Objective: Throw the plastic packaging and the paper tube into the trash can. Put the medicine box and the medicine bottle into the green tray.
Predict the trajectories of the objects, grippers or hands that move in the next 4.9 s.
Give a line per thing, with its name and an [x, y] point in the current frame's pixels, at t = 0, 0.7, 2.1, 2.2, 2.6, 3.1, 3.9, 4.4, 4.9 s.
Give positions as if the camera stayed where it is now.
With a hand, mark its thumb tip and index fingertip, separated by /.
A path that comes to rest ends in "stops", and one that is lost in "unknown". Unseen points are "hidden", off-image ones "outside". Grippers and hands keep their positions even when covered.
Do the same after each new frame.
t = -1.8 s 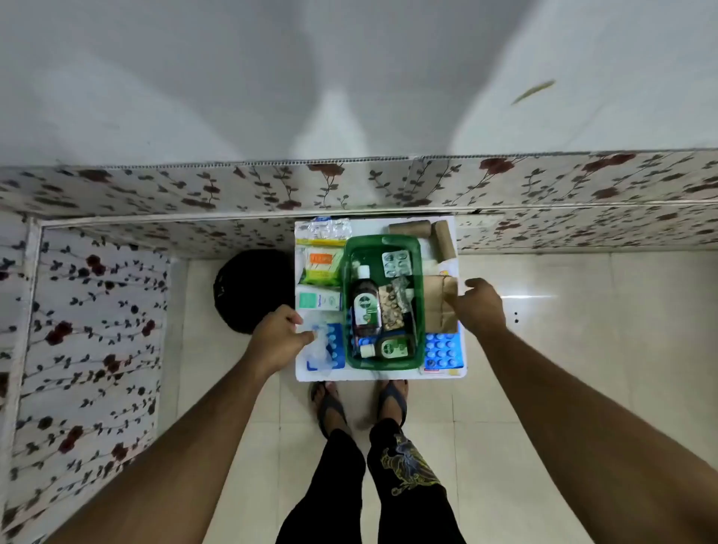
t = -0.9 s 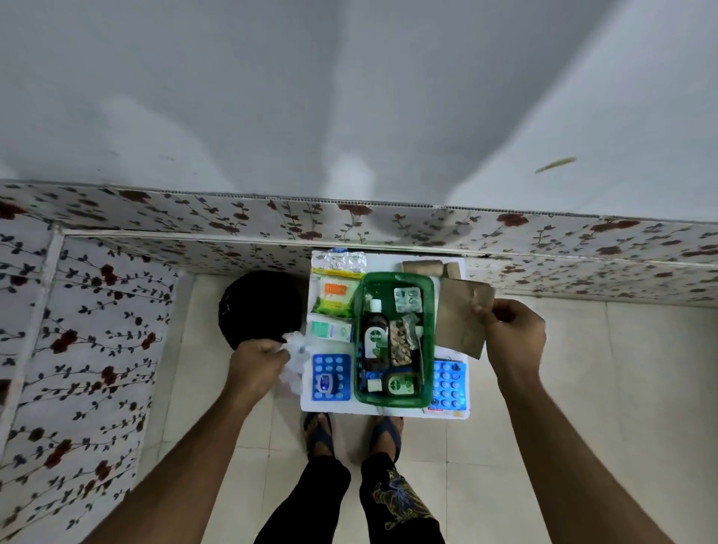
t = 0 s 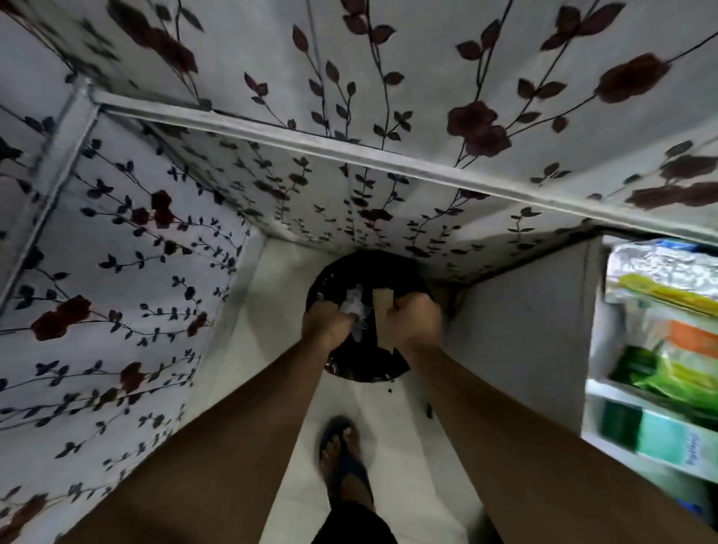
white and green medicine box: [659, 436] hidden outside outside outside outside stops
left hand: [354, 314]/[344, 318] [559, 401]/[542, 387] outside outside outside outside outside outside/[651, 518] outside
right hand: [397, 306]/[400, 323] outside outside outside outside outside outside outside outside

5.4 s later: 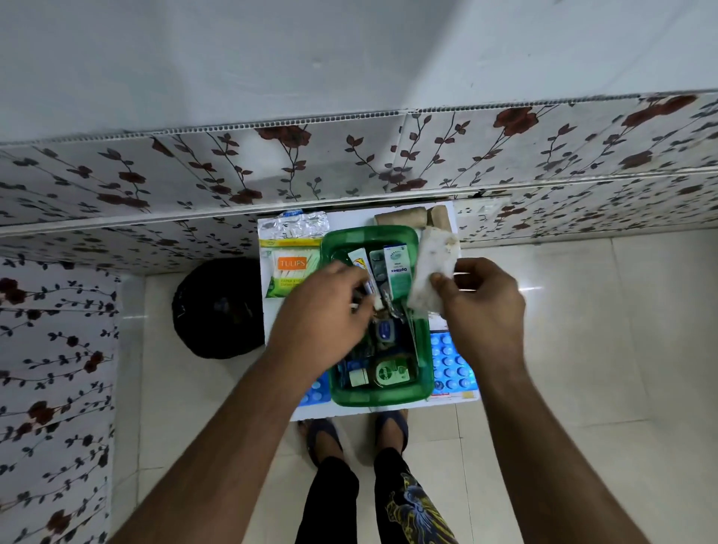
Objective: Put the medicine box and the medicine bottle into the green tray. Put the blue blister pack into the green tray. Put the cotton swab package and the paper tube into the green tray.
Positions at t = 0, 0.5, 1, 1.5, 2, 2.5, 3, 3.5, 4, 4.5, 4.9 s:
white gauze roll: [433, 270] [338, 271] stops
blue blister pack: [316, 389] [316, 389] [316, 389] [299, 378] [338, 329] [393, 356] [370, 356] [351, 355] stops
blue blister pack: [451, 365] [451, 365] [451, 365] [451, 359] [478, 344] [484, 322] [370, 349] [370, 356] [388, 356] stops
Tulips cotton swab package: [292, 268] [292, 268] [292, 268] [292, 268] [292, 268] [292, 268] [292, 268] [292, 268] [291, 266] [290, 277] [259, 283]
brown paper tube: [440, 219] [440, 219] [440, 219] [440, 219] [440, 219] [440, 219] [440, 219] [440, 219] [438, 228] [444, 227] [459, 245]
left hand: [371, 295]/[368, 276] [283, 308]/[287, 298] [307, 386]/[280, 339] [297, 374]/[283, 358] [320, 304]/[333, 288] [373, 335]/[383, 317] [278, 305]/[296, 295] [272, 316]/[279, 304] [313, 276]/[269, 253] [309, 285]/[264, 272] [285, 292]/[232, 263]
right hand: [438, 272]/[444, 267] [347, 273]/[354, 273] [456, 357]/[480, 333] [451, 360]/[471, 341] [492, 340]/[500, 333] [509, 319]/[509, 316] [397, 337]/[388, 321] [391, 350]/[382, 327] [440, 218]/[457, 226] [440, 227]/[447, 239] [459, 243]/[463, 250]

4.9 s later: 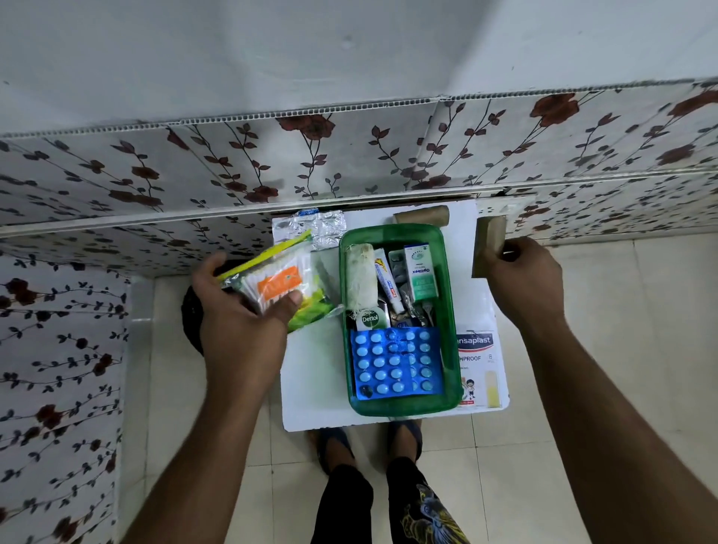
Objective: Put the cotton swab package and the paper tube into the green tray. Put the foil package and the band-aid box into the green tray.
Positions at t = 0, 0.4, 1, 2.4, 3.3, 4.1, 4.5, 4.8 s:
Tulips cotton swab package: [279, 285] [416, 306] [419, 364] stops
brown paper tube: [488, 247] [501, 262] [468, 278] [395, 268] [395, 268] [395, 268] hidden hidden
brown paper tube: [422, 216] [422, 216] [422, 216] [418, 216] [475, 214] [429, 264] [424, 259] [420, 264]
silver foil package: [310, 229] [310, 229] [310, 229] [320, 229] [354, 270] [378, 279] stops
left hand: [306, 295]/[251, 263] [417, 312]/[395, 279] [417, 356]/[407, 321] [312, 254]/[309, 217] [333, 254]/[322, 250] [373, 319]/[369, 257] [396, 311]/[385, 247] [390, 299]/[378, 253]
right hand: [490, 244]/[492, 252] [503, 265]/[502, 268] [474, 281]/[470, 276] [423, 217]/[415, 203] [473, 190]/[477, 224] [429, 242]/[438, 274] [418, 250]/[440, 255] [453, 262]/[478, 280]

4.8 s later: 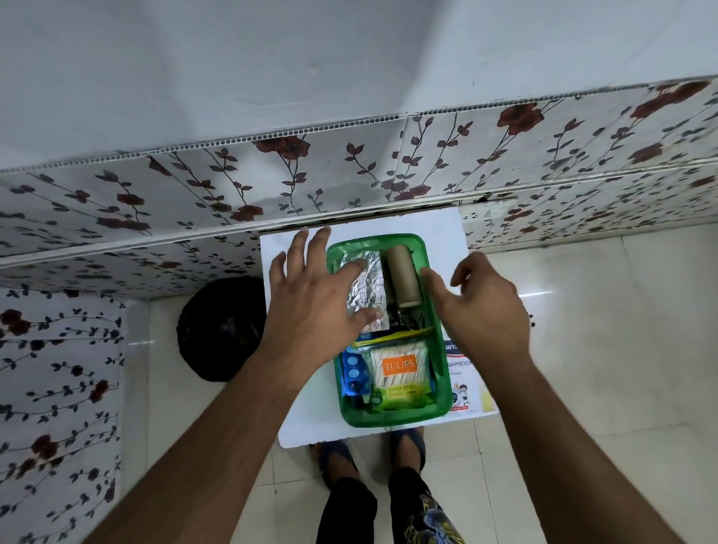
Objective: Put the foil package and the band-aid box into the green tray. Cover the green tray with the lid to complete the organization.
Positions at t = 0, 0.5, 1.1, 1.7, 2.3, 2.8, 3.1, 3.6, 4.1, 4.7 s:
Hansaplast band-aid box: [468, 381] [467, 374] [527, 329] [373, 288] [370, 292] [364, 288] stops
Hansaplast band-aid box: hidden hidden [487, 384] [467, 377] [510, 328] [370, 360] stops
green plastic tray: [388, 330] [388, 330] [388, 330] [388, 330] [388, 330] [388, 330] [388, 330] [387, 328] [441, 306] [371, 321]
green lid with yellow label: hidden hidden hidden hidden hidden hidden hidden hidden [367, 329] [326, 321]
left hand: [376, 308]/[363, 264] [472, 305]/[477, 299] [495, 323]/[492, 267] [357, 291]/[350, 239] [359, 290]/[346, 263] [302, 326]/[306, 296] [309, 332]/[316, 305] [321, 331]/[329, 319] [356, 329]/[342, 325] [345, 308]/[307, 254]
right hand: [436, 269]/[462, 285] [467, 371]/[495, 356] [535, 335]/[544, 335] [458, 385]/[487, 354] [536, 325]/[530, 319] [384, 358]/[399, 319] [377, 364]/[392, 308] [433, 332]/[440, 324] [503, 325]/[504, 344] [417, 334]/[413, 333]

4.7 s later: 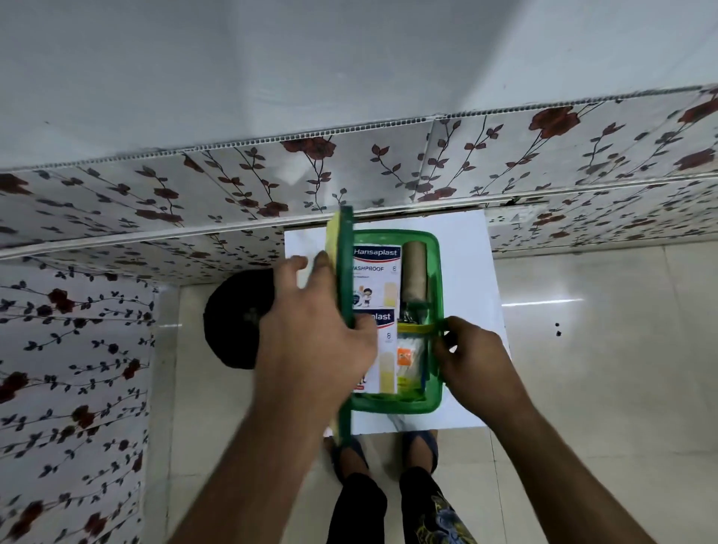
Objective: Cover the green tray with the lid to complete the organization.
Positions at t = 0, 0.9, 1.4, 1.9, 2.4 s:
green lid with yellow label: [342, 320] [384, 319] stops
left hand: [361, 308]/[327, 253] [344, 290]/[344, 276] [348, 223]/[357, 247] [347, 221]/[358, 238] [365, 412]/[349, 345]
right hand: [433, 337]/[429, 336] [421, 302]/[420, 288] [416, 216]/[397, 229] [416, 219]/[405, 226] [403, 392]/[418, 332]

